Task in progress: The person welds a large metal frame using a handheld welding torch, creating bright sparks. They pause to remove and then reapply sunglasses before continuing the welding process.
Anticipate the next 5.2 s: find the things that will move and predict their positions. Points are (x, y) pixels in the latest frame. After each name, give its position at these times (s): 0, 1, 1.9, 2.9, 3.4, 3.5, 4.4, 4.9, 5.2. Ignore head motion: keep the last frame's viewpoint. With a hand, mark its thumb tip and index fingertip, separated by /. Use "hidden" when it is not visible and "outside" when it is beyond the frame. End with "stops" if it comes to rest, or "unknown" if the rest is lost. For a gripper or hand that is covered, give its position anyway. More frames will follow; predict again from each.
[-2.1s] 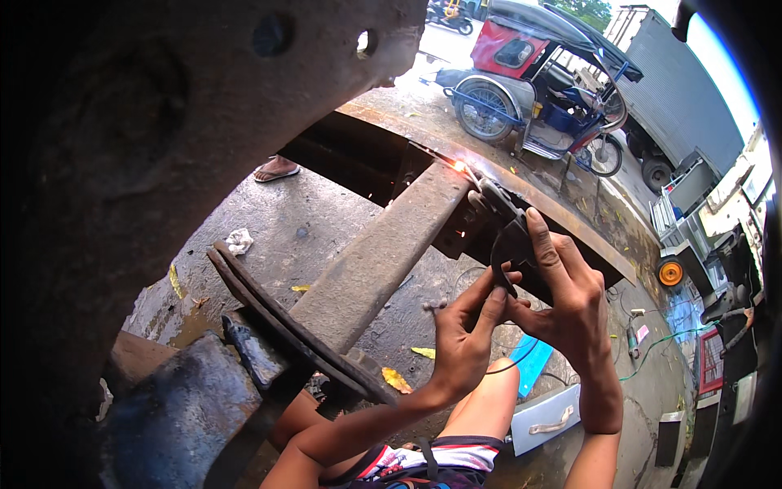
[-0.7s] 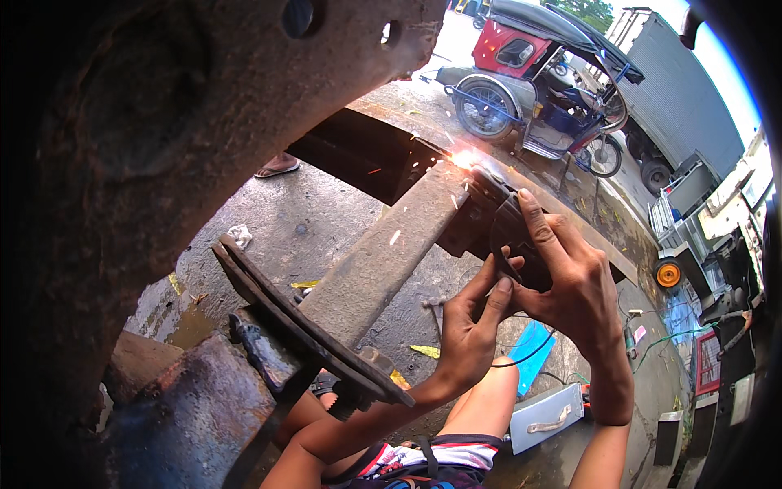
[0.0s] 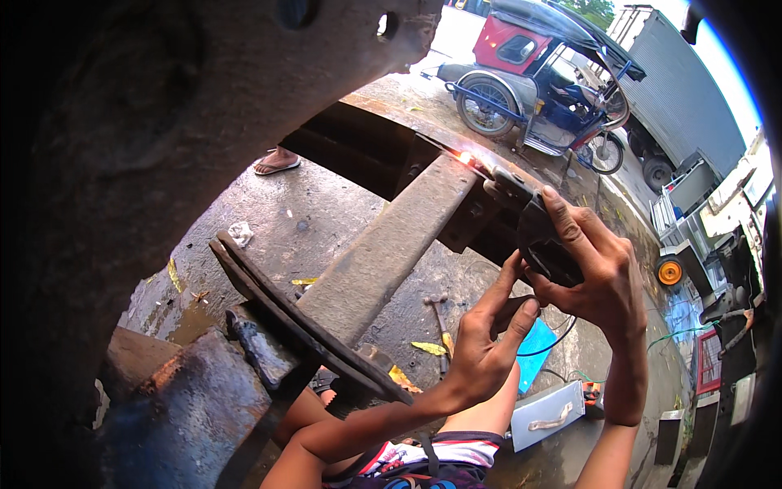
black welding electrode holder: (535, 222) (513, 215) (515, 217) (510, 216) (513, 217) (513, 216) (508, 212) (506, 210) (544, 198)
left hand: (530, 307)/(516, 253) (521, 295)/(497, 242) (523, 298)/(497, 246) (520, 291)/(493, 241) (521, 297)/(493, 244) (520, 294)/(493, 243) (516, 287)/(491, 238) (514, 291)/(493, 244) (515, 304)/(494, 246)
right hand: (541, 265)/(547, 186) (523, 261)/(520, 176) (524, 263)/(525, 179) (514, 258)/(517, 177) (520, 257)/(525, 177) (518, 255)/(524, 174) (515, 253)/(517, 173) (514, 258)/(522, 177) (517, 254)/(558, 160)

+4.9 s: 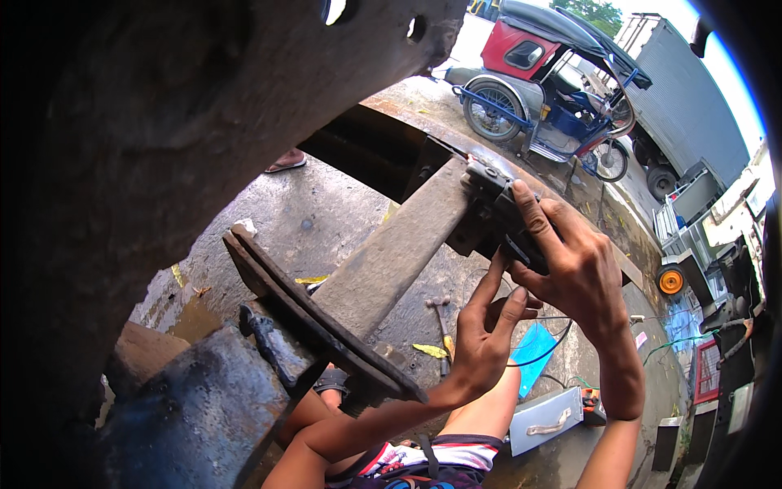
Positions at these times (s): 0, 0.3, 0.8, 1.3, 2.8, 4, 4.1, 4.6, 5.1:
black welding electrode holder: (511, 213) (549, 201) (521, 217) (509, 216) (592, 324) (511, 308) (516, 291) (511, 260) (506, 274)
left hand: (517, 293)/(497, 247) (518, 306)/(498, 248) (511, 295)/(484, 242) (507, 291)/(480, 242) (434, 460)/(525, 415) outside/(603, 486) outside outside outside/(593, 483)
right hand: (517, 261)/(528, 181) (522, 256)/(564, 164) (520, 263)/(536, 177) (514, 264)/(524, 181) (566, 359)/(596, 308) (479, 353)/(517, 297) (496, 331)/(516, 278) (507, 291)/(508, 244) (527, 290)/(495, 249)

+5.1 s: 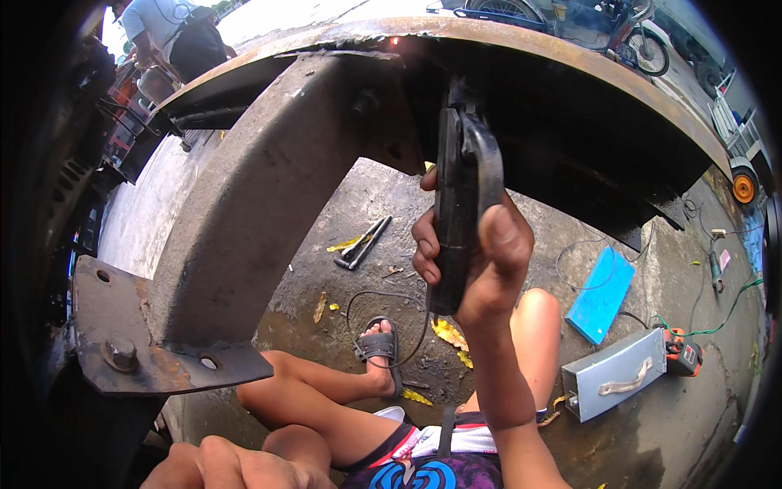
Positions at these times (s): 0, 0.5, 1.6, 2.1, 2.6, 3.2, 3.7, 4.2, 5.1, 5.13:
black welding electrode holder: (457, 189) (477, 189) (452, 158) (465, 172) (464, 162) (484, 279) (426, 268) (392, 262) (297, 224) (300, 223)
right hand: (479, 212)/(450, 153) (454, 230)/(488, 157) (413, 216)/(473, 139) (446, 218)/(467, 153) (437, 223)/(459, 158) (438, 349)/(478, 267) (413, 293)/(441, 257) (378, 272)/(387, 256) (300, 242)/(313, 226) (297, 240)/(311, 225)

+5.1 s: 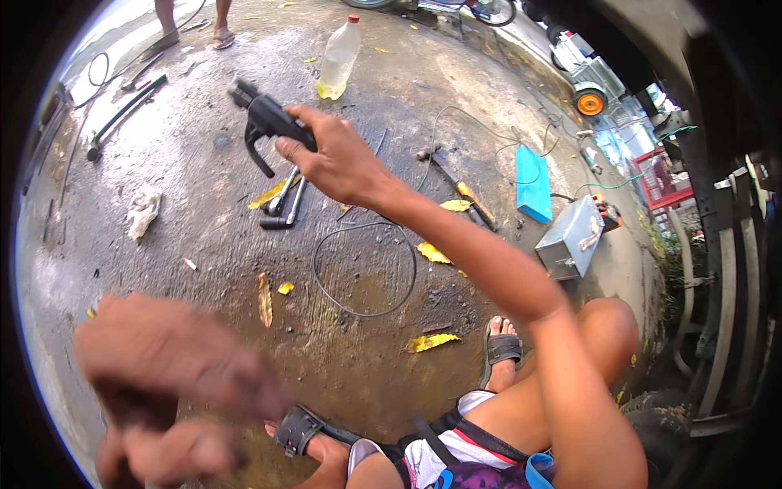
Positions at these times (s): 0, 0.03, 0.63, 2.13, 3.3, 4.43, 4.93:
black welding electrode holder: (271, 119) (270, 120) (434, 126) (476, 57) (428, 56) (516, 59) (513, 46)
left hand: (248, 424)/(266, 378) (181, 444)/(209, 397) unknown
right hand: (288, 144)/(295, 123) (276, 146)/(283, 127) (445, 147)/(452, 124) (439, 79)/(480, 73) (418, 68)/(434, 76) (490, 85)/(530, 74) (492, 75)/(533, 49)

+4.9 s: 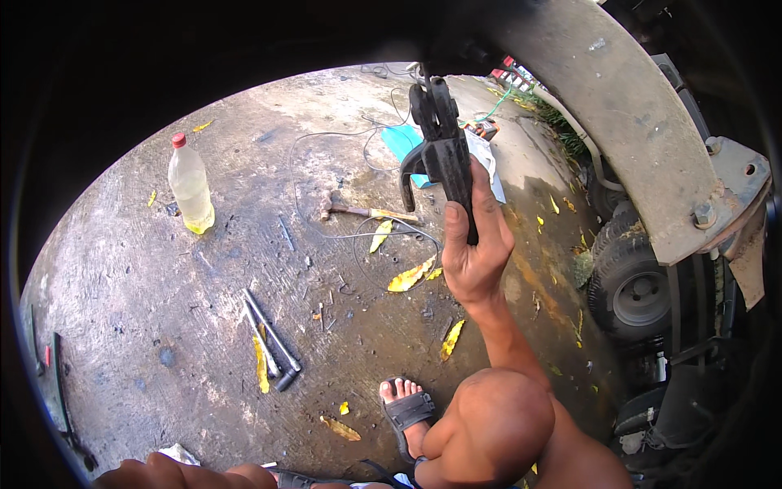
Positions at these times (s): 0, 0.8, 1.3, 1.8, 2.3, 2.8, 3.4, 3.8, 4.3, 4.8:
black welding electrode holder: (446, 153) (449, 165) (449, 166) (436, 179) (449, 159) (447, 154) (447, 156) (447, 174) (452, 161) (433, 180)
right hand: (443, 201)/(474, 154) (444, 201)/(475, 158) (446, 198)/(476, 155) (433, 224)/(462, 175) (449, 205)/(476, 158) (450, 199)/(474, 156) (448, 200)/(473, 156) (449, 201)/(474, 161) (452, 201)/(476, 159) (433, 225)/(460, 173)

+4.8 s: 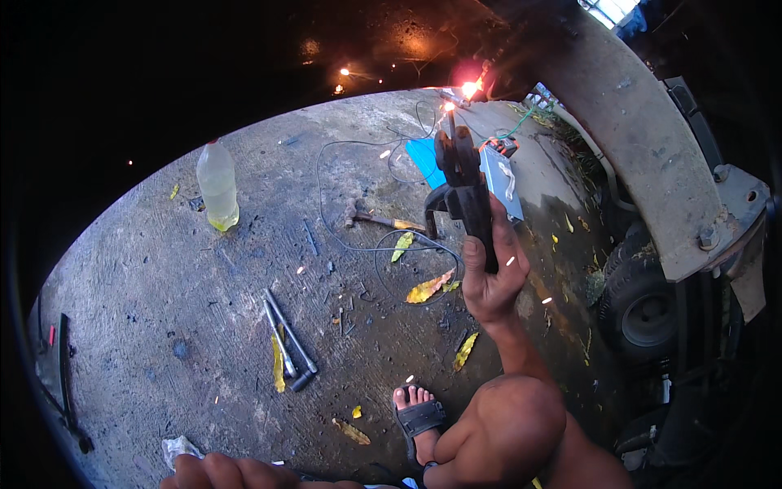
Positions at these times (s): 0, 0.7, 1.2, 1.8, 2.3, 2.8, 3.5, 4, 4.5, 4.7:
black welding electrode holder: (467, 196) (472, 184) (474, 181) (472, 188) (479, 188) (534, 75) (536, 61) stops
right hand: (465, 237)/(491, 191) (472, 223)/(499, 180) (472, 223)/(498, 180) (469, 230)/(493, 189) (473, 226)/(498, 188) (527, 126)/(569, 85) (522, 110)/(571, 68) stops

